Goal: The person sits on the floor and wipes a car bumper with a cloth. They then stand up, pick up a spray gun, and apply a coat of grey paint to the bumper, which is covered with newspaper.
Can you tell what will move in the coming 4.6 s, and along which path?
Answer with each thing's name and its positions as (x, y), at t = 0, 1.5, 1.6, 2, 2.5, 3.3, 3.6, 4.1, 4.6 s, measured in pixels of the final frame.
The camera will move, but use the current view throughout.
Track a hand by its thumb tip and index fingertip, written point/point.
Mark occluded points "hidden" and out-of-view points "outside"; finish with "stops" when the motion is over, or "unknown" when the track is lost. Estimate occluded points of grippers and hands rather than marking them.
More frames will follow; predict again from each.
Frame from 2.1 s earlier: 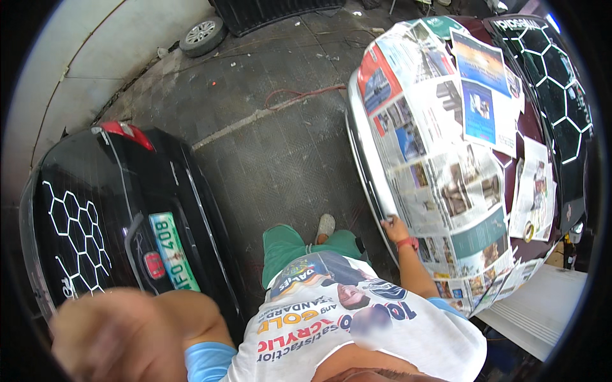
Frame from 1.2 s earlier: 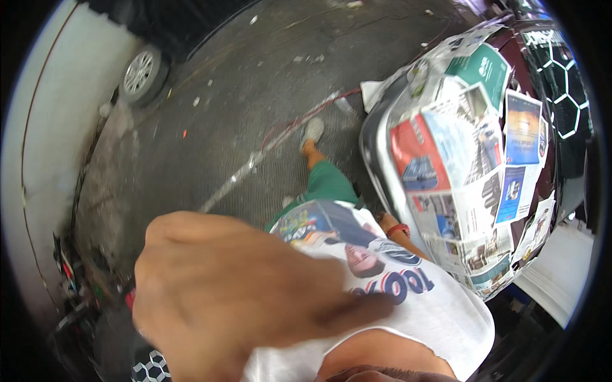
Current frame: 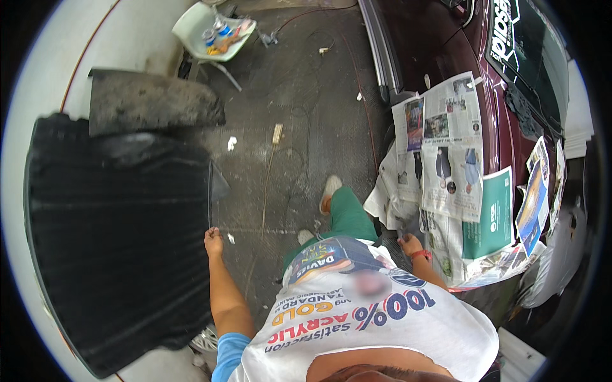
left hand: (217, 227)/(216, 228) (245, 10)/(243, 14) (259, 10)/(258, 13) (263, 4)/(263, 6) outside outside outside outside outside
right hand: (397, 239)/(404, 237) (347, 43)/(355, 50) (357, 36)/(361, 39) outside outside outside outside outside outside

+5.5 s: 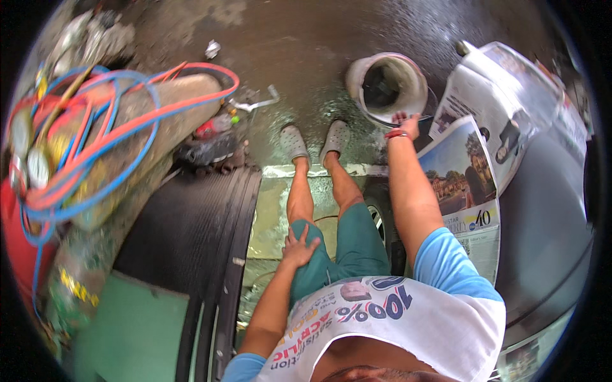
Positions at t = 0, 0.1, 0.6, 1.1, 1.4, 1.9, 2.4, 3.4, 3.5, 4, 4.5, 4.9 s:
white bucket with blue handle: (386, 89) (389, 87) (358, 102) (302, 161) (288, 180) (261, 255) (249, 290) (297, 325) (300, 322) (304, 318) stops
left hand: (320, 240)/(303, 225) (304, 238)/(295, 228) (297, 304)/(294, 301) (310, 309)/(308, 304) (321, 308)/(326, 303) (315, 313)/(320, 305) (310, 332)/(314, 325) (333, 338)/(337, 332) (331, 337)/(333, 332) (306, 342)/(308, 337) (299, 346)/(303, 342) (298, 345)/(303, 341)
right hand: (420, 114)/(408, 114) (419, 100)/(410, 100) (378, 92)/(377, 102) (305, 157)/(327, 152) (290, 188)/(312, 183) (249, 293)/(256, 283) (251, 299)/(254, 291) (297, 331)/(292, 327) (300, 327)/(296, 323) (270, 330)/(265, 329) (231, 314)/(230, 311) (237, 332)/(237, 330)

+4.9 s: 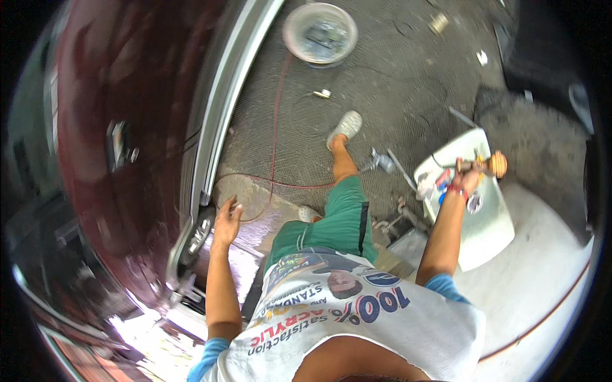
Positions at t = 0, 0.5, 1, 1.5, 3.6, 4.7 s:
orange heat gun: (488, 165) (262, 200) (206, 308) (194, 341) (184, 318) (183, 317)
left hand: (241, 207)/(234, 196) (249, 290)/(243, 278) (207, 299)/(208, 288) (194, 335)/(195, 332) (185, 356)/(180, 356) (189, 354)/(187, 355)
right hand: (475, 162)/(473, 158) (287, 212)/(290, 199) (220, 308)/(204, 302) (220, 265)/(210, 258) (190, 322)/(186, 317) (190, 318)/(185, 316)

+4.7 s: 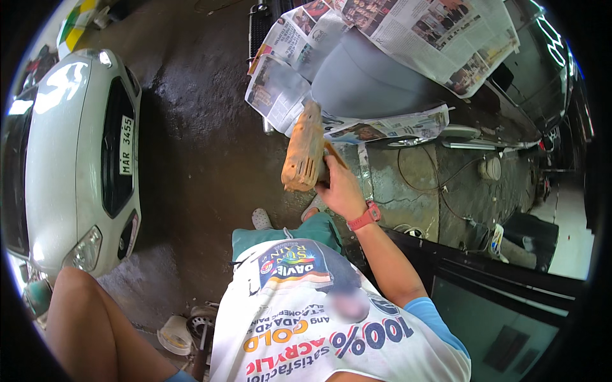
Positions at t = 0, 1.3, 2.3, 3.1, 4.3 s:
orange heat gun: (306, 150) (317, 181) (368, 123) (315, 170) (341, 169)
left hand: outside (207, 243)/(207, 246) (207, 232)/(205, 232) (212, 232)/(211, 231) (222, 252)/(220, 252)
right hand: (319, 183)/(325, 159) (327, 206)/(336, 185) (350, 154)/(360, 133) (326, 192)/(332, 171) (338, 195)/(352, 174)

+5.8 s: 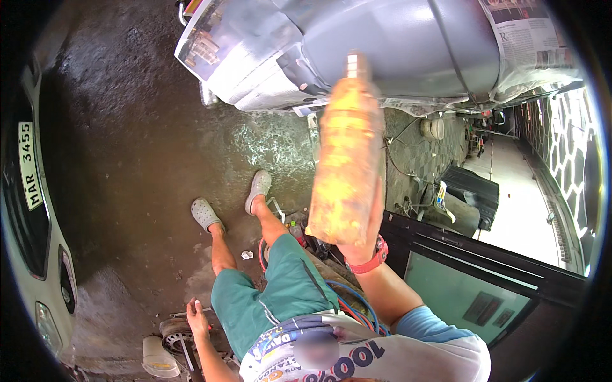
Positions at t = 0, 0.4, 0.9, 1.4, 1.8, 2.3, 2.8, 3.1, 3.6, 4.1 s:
orange heat gun: (347, 158) (354, 132) (323, 176) (429, 163) (369, 163) (402, 166) (387, 169) (427, 172) (398, 161) (475, 158)
left hand: (196, 302)/(194, 298) (193, 297)/(190, 293) (194, 297)/(192, 294) (177, 287)/(175, 283) (170, 283)/(167, 280) (168, 280)/(164, 277) (162, 267)/(158, 264) (167, 272)/(163, 270) (166, 270)/(163, 268) (172, 276)/(168, 274)
right hand: (329, 201)/(350, 169) (331, 184)/(368, 150) (332, 213)/(348, 181) (402, 196)/(415, 181) (358, 196)/(363, 179) (385, 181)/(387, 169) (380, 206)/(386, 177) (397, 191)/(407, 177) (390, 206)/(409, 174) (445, 191)/(463, 174)

